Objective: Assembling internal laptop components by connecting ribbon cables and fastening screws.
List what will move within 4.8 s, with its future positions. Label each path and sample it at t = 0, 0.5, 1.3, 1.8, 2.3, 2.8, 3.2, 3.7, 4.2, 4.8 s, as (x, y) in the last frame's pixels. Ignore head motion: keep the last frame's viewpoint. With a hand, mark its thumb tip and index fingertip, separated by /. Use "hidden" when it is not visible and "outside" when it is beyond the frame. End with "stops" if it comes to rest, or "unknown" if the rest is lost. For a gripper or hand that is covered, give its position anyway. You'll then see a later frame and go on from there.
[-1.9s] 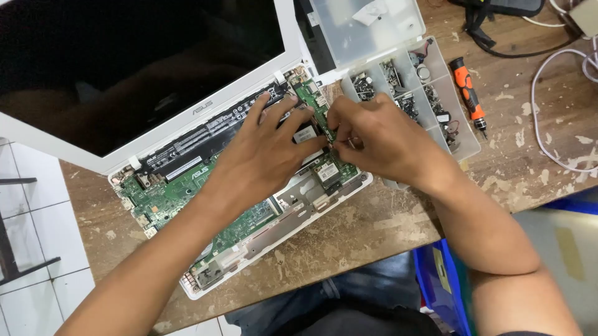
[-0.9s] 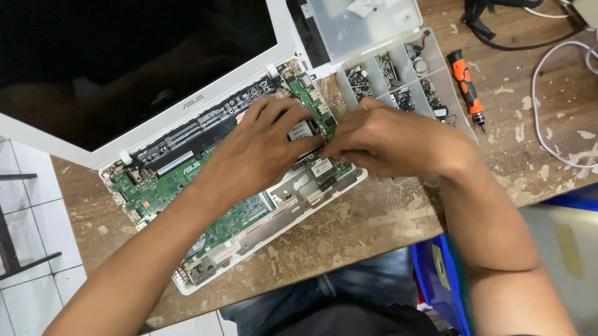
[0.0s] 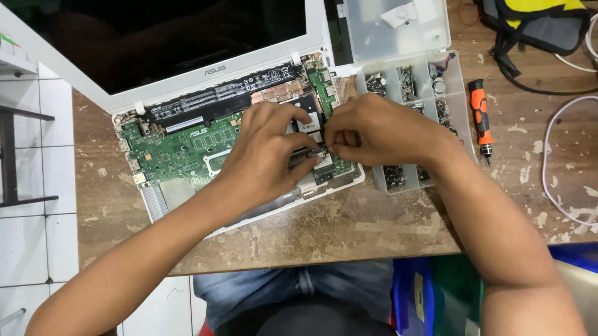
right hand: (336, 147)/(331, 154) (331, 150)/(332, 152) (337, 152)/(342, 162) (336, 148)/(342, 156) (338, 148)/(344, 158) (337, 147)/(343, 158) (335, 147)/(339, 158) (335, 147)/(342, 153) (331, 145)/(331, 152) (335, 143)/(334, 156)

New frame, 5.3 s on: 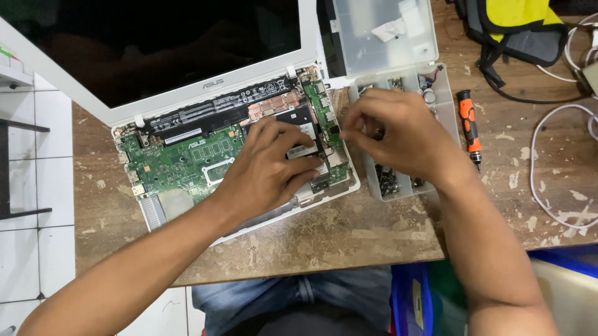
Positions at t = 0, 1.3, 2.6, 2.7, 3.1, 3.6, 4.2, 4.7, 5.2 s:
left hand: (320, 177)/(320, 165) (321, 173)/(322, 159) (317, 164)/(309, 99) (315, 164)/(312, 98) (315, 164)/(309, 92) (315, 162)/(307, 98) (314, 162)/(308, 97) (311, 158)/(305, 92) (311, 159)/(297, 81)
right hand: (344, 136)/(346, 132) (331, 155)/(331, 149) (333, 160)/(327, 160) (332, 160)/(328, 159) (332, 164)/(326, 161) (332, 162)/(328, 161) (335, 166)/(322, 149) (332, 163)/(322, 145) (331, 154)/(321, 128)

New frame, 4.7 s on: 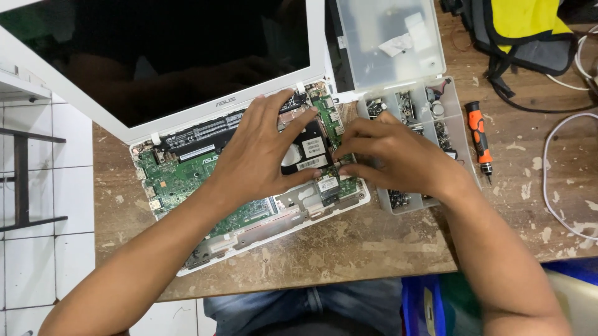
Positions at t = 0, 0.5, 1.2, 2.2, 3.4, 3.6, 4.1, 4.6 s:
left hand: (321, 173)/(314, 109) (321, 173)/(306, 99) (315, 154)/(289, 97) (300, 141)/(304, 106) (301, 141)/(301, 104) (301, 141)/(301, 105) (301, 141)/(301, 105) (246, 147)/(243, 124)
right hand: (341, 177)/(332, 159) (341, 168)/(330, 143) (340, 167)/(331, 144) (340, 161)/(325, 141) (340, 161)/(325, 142) (339, 162)/(325, 141) (339, 164)/(324, 142) (334, 154)/(325, 124)

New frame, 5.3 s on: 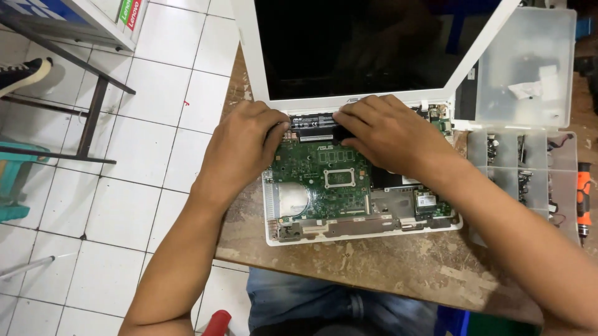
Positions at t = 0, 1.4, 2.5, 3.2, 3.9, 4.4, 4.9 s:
long black laptop battery: (331, 122) (342, 120) (378, 115) (388, 115) (374, 118) (390, 116) (386, 118)
left hand: (280, 129)/(286, 124) (277, 125)/(285, 120) (299, 138)/(322, 118) (306, 136)/(327, 129) (323, 141)/(337, 117) (324, 144)/(340, 113) (326, 145)/(335, 113)
right hand: (343, 145)/(341, 119) (337, 132)/(349, 132) (342, 139)/(342, 144) (345, 136)/(348, 145) (365, 140)/(356, 146) (444, 136)/(433, 125) (438, 136)/(430, 128)

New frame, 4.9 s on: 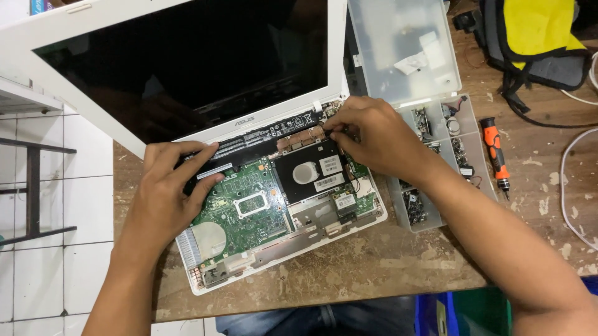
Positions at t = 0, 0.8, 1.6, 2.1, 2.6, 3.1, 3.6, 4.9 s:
white ASUS laptop: (249, 139) (249, 139) (249, 139) (249, 139) (249, 139) (249, 139) (250, 143) (250, 171)
long black laptop battery: (251, 143) (250, 142) (248, 142) (239, 147) (236, 148) (242, 147) (246, 175) (246, 175)
thin black antenna wire: (349, 169) (347, 168) (340, 170) (325, 180) (330, 191) (334, 202) (339, 215) (339, 215)
left hand: (221, 178)/(215, 144) (220, 178)/(215, 144) (217, 177)/(216, 143) (203, 180)/(194, 152) (209, 180)/(217, 162) (223, 186)/(230, 187) (255, 211)/(233, 175) (280, 221)/(259, 180)
right hand: (333, 136)/(323, 130) (329, 131)/(319, 127) (336, 121)/(321, 118) (332, 124)/(326, 129) (347, 127)/(298, 125) (331, 125)/(299, 126) (341, 56)/(342, 81) (353, 142)/(351, 106)

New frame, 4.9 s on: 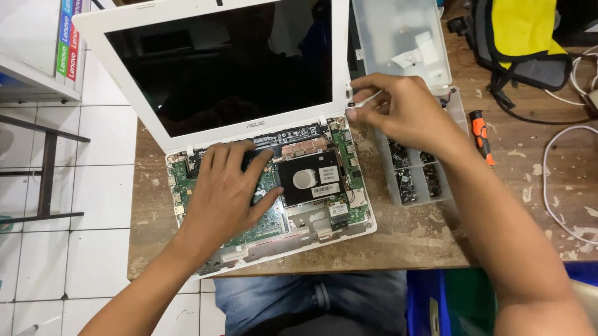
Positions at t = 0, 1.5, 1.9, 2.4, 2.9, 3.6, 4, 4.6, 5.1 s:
orange and black screwdriver: (482, 142) (482, 142) (482, 142) (482, 142) (482, 142) (472, 143) (479, 117) (455, 105) (437, 120)
left hand: (283, 188)/(266, 149) (333, 167)/(327, 135) (334, 160)/(327, 132) (317, 153)/(321, 125) (331, 159)/(332, 143) (345, 164)/(349, 140) (327, 166)/(372, 154) (403, 165)/(402, 137) (400, 160)/(397, 130)
right hand: (352, 119)/(351, 89) (353, 190)/(354, 173) (357, 190)/(358, 169) (400, 129)/(410, 130) (391, 140)/(398, 138) (473, 155)/(482, 149) (470, 138)/(490, 80) (429, 123)/(481, 75) (414, 134)/(461, 101)

